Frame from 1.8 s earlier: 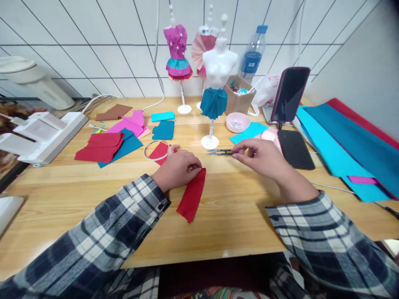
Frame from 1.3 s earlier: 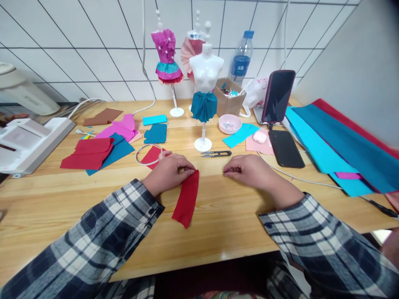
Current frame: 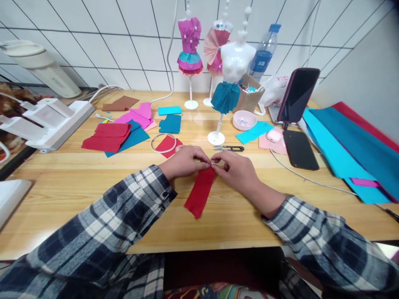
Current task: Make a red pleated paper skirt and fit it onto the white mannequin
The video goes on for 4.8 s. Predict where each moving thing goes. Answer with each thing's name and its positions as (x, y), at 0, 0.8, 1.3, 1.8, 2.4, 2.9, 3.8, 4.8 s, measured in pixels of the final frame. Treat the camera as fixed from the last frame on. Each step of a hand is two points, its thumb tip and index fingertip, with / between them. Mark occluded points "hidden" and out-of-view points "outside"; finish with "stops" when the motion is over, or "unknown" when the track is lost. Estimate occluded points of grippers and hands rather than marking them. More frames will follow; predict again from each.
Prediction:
red crepe paper strip: (200, 192) (204, 187) (204, 186) (203, 188) (201, 187) (200, 189) (193, 175) (207, 150)
left hand: (210, 166)/(211, 166) (209, 162)/(209, 162) (208, 160)/(207, 161) (205, 162)/(209, 166) (201, 165)/(209, 168) (209, 162)/(208, 157) (205, 161)/(203, 162) (208, 167)/(208, 169)
right hand: (214, 165)/(212, 161) (216, 163)/(212, 157) (216, 162)/(214, 162) (218, 164)/(213, 165) (223, 157)/(217, 156) (213, 164)/(214, 164) (210, 162)/(208, 153) (217, 167)/(213, 168)

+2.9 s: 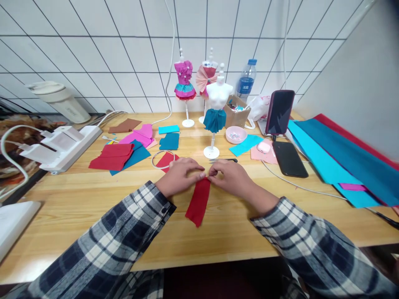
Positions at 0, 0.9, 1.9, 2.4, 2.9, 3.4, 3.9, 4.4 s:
red crepe paper strip: (199, 201) (192, 188) (203, 163) (205, 165) (206, 165) (206, 165) (204, 165) (223, 215)
left hand: (205, 175)/(205, 170) (202, 174)/(200, 175) (206, 180)/(206, 182) (204, 180)/(203, 181) (207, 179)/(207, 178) (210, 181)/(209, 185) (205, 178)/(206, 181) (209, 170)/(211, 178)
right hand: (210, 176)/(211, 176) (206, 175)/(205, 166) (214, 179)/(210, 180) (214, 178)/(213, 180) (216, 178)/(218, 181) (219, 176)/(215, 171) (214, 178)/(211, 178) (219, 186)/(218, 187)

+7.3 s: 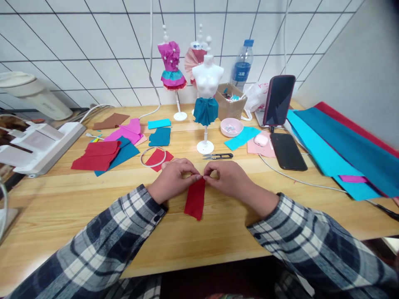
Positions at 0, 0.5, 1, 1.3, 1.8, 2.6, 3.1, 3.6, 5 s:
red crepe paper strip: (196, 198) (193, 196) (190, 169) (198, 163) (197, 164) (198, 166) (198, 167) (198, 167) (194, 169)
left hand: (201, 176)/(198, 179) (200, 175)/(199, 177) (187, 162)/(189, 156) (200, 175)/(196, 169) (199, 179)/(200, 182) (197, 180)/(196, 181) (196, 180)/(192, 182) (196, 181)/(190, 184) (201, 174)/(200, 175)

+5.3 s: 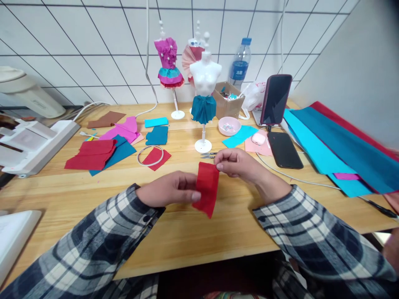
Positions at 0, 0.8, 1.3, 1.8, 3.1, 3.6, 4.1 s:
red crepe paper strip: (206, 189) (196, 193) (195, 191) (195, 190) (198, 195) stops
left hand: (204, 197)/(207, 197) (195, 173)/(196, 175) (197, 173)/(197, 176) (194, 172)/(194, 175) (196, 175)/(197, 176) stops
right hand: (214, 168)/(214, 168) (204, 175)/(201, 172) (205, 173)/(204, 176) (234, 160)/(231, 160) (202, 176)/(200, 175) (203, 172)/(200, 169) (224, 169)/(222, 168)

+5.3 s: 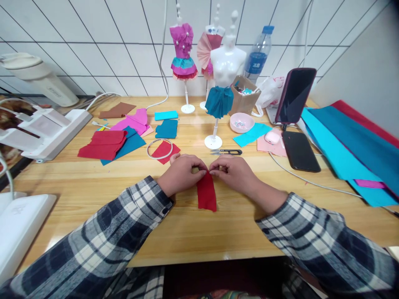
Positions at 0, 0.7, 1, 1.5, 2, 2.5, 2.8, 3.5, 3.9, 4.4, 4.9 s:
red crepe paper strip: (206, 191) (206, 190) (207, 188) (208, 190) (202, 189) (199, 189) (199, 187) (203, 185) (219, 147) (211, 163) (212, 164)
left hand: (204, 172)/(206, 173) (205, 171)/(205, 172) (205, 169)/(205, 170) (206, 170)/(206, 171) (201, 170)/(202, 174) (200, 170)/(202, 175) (192, 167)/(198, 169) (206, 167)/(203, 168) (200, 159)/(195, 137) (212, 178)/(210, 179) (212, 178)/(208, 179)
right hand: (212, 172)/(209, 172) (222, 177)/(206, 176) (221, 169)/(210, 162) (212, 170)/(210, 170) (214, 171)/(211, 173) (214, 173)/(208, 174) (217, 176)/(209, 178) (210, 171)/(210, 170) (231, 150)/(226, 149) (221, 176)/(220, 177) (220, 176)/(218, 177)

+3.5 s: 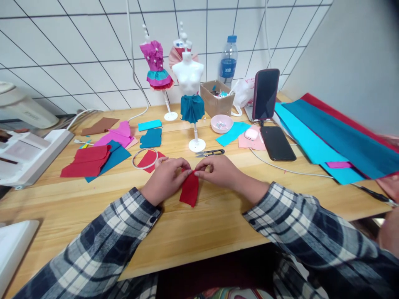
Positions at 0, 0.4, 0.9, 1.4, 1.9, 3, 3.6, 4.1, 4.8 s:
red crepe paper strip: (190, 189) (199, 150) (196, 165) (197, 167) (197, 166) (196, 163) (194, 170) (200, 194) (197, 189)
left hand: (191, 170)/(189, 172) (184, 164)/(178, 143) (198, 180)/(197, 181) (198, 180)/(195, 182) (195, 178)/(192, 180) (198, 177)/(196, 177) (195, 172)/(192, 177) (198, 176)/(196, 177) (193, 175)/(194, 177)
right hand: (195, 173)/(196, 173) (209, 152)/(206, 151) (207, 177)/(205, 179) (206, 177)/(204, 178) (207, 175)/(208, 177) unknown

